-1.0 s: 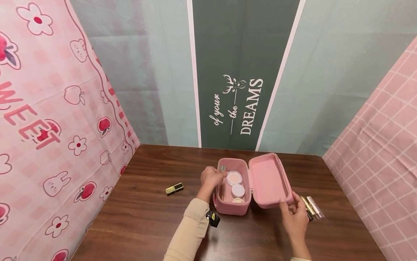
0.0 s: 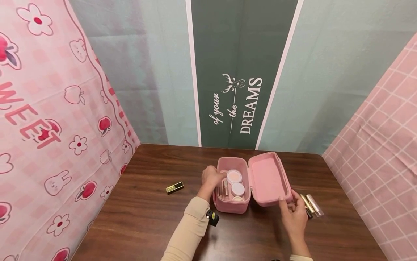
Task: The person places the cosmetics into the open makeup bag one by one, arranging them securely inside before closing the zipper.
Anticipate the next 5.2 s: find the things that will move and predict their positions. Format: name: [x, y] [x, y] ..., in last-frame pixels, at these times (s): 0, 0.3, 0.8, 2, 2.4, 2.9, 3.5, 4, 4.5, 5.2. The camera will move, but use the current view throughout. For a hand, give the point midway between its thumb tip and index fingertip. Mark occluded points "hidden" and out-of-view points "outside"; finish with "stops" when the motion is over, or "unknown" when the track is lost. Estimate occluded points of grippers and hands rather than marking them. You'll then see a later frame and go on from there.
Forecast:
left hand: [228, 178] [227, 178] [225, 178] [213, 186] [204, 188] [194, 189] [186, 190] [179, 188] stops

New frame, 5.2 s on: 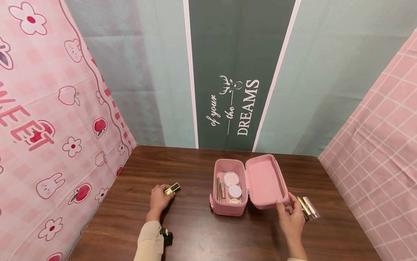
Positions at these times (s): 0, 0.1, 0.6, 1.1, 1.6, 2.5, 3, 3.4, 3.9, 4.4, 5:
square gold and black lipstick: [172, 189] [172, 189] [173, 188] [180, 189] [186, 190] [197, 181] [204, 177] [210, 177] [215, 176] [218, 178] [220, 180]
left hand: [175, 193] [175, 193] [176, 192] [183, 193] [189, 196] [201, 187] [208, 182] [213, 180] [219, 179] [223, 181] [223, 183]

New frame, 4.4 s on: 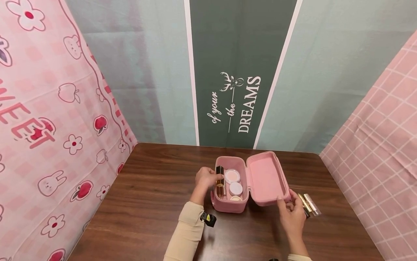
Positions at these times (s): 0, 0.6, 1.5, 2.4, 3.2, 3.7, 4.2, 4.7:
pink makeup bag: [248, 181] [247, 182] [247, 181] [248, 181] [246, 179] [242, 178] [239, 177] [238, 177]
square gold and black lipstick: [220, 176] [221, 178] [224, 193] stops
left hand: [224, 179] [225, 180] [224, 176] [222, 167] [218, 169] [215, 173] [213, 177] [212, 170]
right hand: [291, 196] [291, 196] [293, 197] [284, 200] [288, 187] [285, 180] [282, 176] [261, 191]

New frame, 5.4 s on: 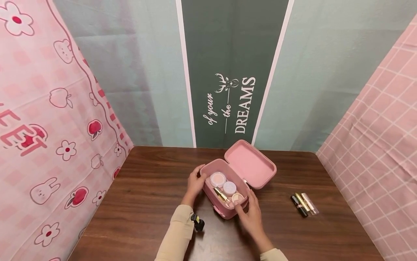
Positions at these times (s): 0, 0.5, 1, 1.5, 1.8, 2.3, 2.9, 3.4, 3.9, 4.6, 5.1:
pink makeup bag: [236, 178] [230, 178] [223, 176] [220, 177] [220, 176] [220, 176] [218, 177] [214, 180] [213, 181] [213, 182] [210, 185]
left hand: [209, 171] [205, 178] [202, 186] [200, 191] [200, 191] [198, 186] [199, 193] [192, 184] [193, 174] [187, 173] [184, 183]
right hand: [247, 198] [251, 194] [250, 190] [250, 185] [250, 185] [248, 195] [250, 192] [250, 188] [250, 187] [251, 186] [252, 181]

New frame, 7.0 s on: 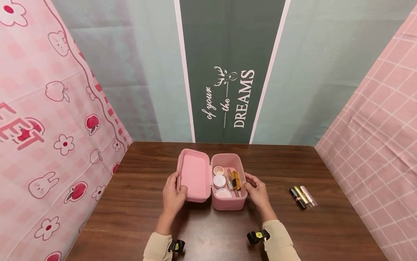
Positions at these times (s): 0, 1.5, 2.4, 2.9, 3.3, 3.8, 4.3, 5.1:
round black lipstick with gold band: [297, 199] [297, 199] [296, 198] [297, 198] [295, 198] [294, 196] [292, 191] [285, 190]
right hand: [249, 180] [274, 204] [309, 201] [309, 205] [303, 204] [302, 204] [299, 195] [291, 194]

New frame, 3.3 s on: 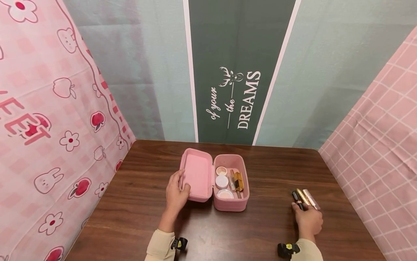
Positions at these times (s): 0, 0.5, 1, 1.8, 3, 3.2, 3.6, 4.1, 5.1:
round black lipstick with gold band: [298, 201] [297, 199] [296, 193] [289, 192] [257, 176] [252, 174] [246, 173] [239, 175] [228, 189]
right hand: [306, 207] [305, 207] [302, 199] [295, 197] [262, 182] [258, 180] [252, 179] [244, 180] [243, 180]

